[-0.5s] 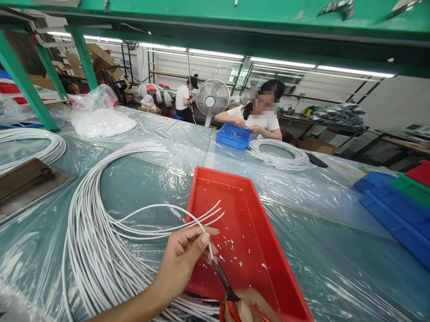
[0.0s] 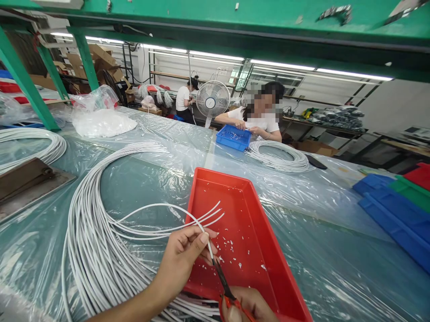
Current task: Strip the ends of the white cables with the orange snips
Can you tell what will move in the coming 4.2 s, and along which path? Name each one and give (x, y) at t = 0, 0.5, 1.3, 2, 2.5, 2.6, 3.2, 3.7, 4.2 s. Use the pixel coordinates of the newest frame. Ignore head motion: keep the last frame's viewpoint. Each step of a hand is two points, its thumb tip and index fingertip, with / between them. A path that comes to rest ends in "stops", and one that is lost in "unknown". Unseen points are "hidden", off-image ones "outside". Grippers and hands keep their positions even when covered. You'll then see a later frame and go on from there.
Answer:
orange-handled snips: hidden hidden (235, 276) (253, 279) (276, 281) (278, 285) (279, 286) (270, 290) (270, 287)
white cable: (158, 204) (158, 236) (156, 245) (161, 236) (170, 244) (169, 246) (168, 263) (171, 265) (166, 264)
left hand: (210, 233)/(218, 233) (211, 242)/(217, 245) (213, 254)/(221, 255) (216, 242)/(218, 246) (251, 301)/(259, 289) (245, 285)/(251, 273) (243, 270)/(238, 277) (235, 274)/(238, 279) (238, 268)/(238, 286)

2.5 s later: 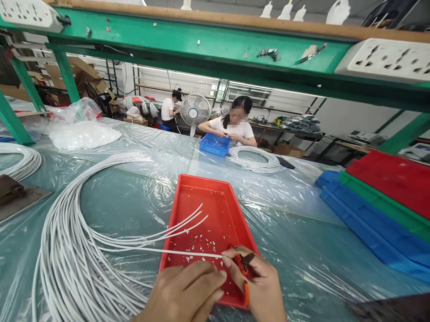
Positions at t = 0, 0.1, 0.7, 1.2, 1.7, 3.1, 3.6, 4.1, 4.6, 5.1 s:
orange-handled snips: (243, 270) (245, 273) (247, 274) (239, 279) (241, 278) (260, 282) (258, 280) (257, 279) (255, 279) (242, 265)
white cable: (151, 250) (150, 251) (148, 267) (151, 269) (146, 268) hidden hidden hidden hidden hidden
white cable: hidden hidden hidden hidden hidden (152, 242) (152, 242) (152, 242) (149, 245) (149, 257)
left hand: (219, 289)/(228, 278) (216, 276)/(223, 266) (216, 265)/(214, 273) (211, 270)/(214, 275) (212, 263)/(213, 281) unknown
right hand: (226, 258)/(223, 259) (226, 263)/(222, 263) (223, 260)/(223, 266) (217, 269)/(216, 273) (222, 265)/(222, 267) (238, 267)/(236, 281) unknown

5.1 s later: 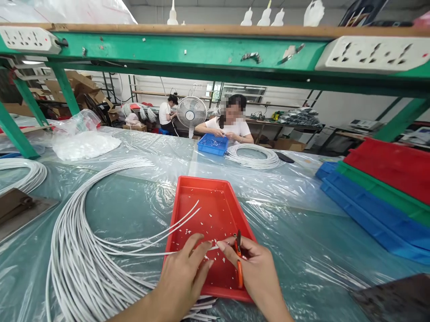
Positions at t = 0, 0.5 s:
orange-handled snips: (239, 258) (225, 268)
white cable: (151, 255) (156, 241)
left hand: (208, 263)/(215, 252) (214, 239)/(220, 258)
right hand: (220, 242)/(223, 248) (229, 261)/(215, 255)

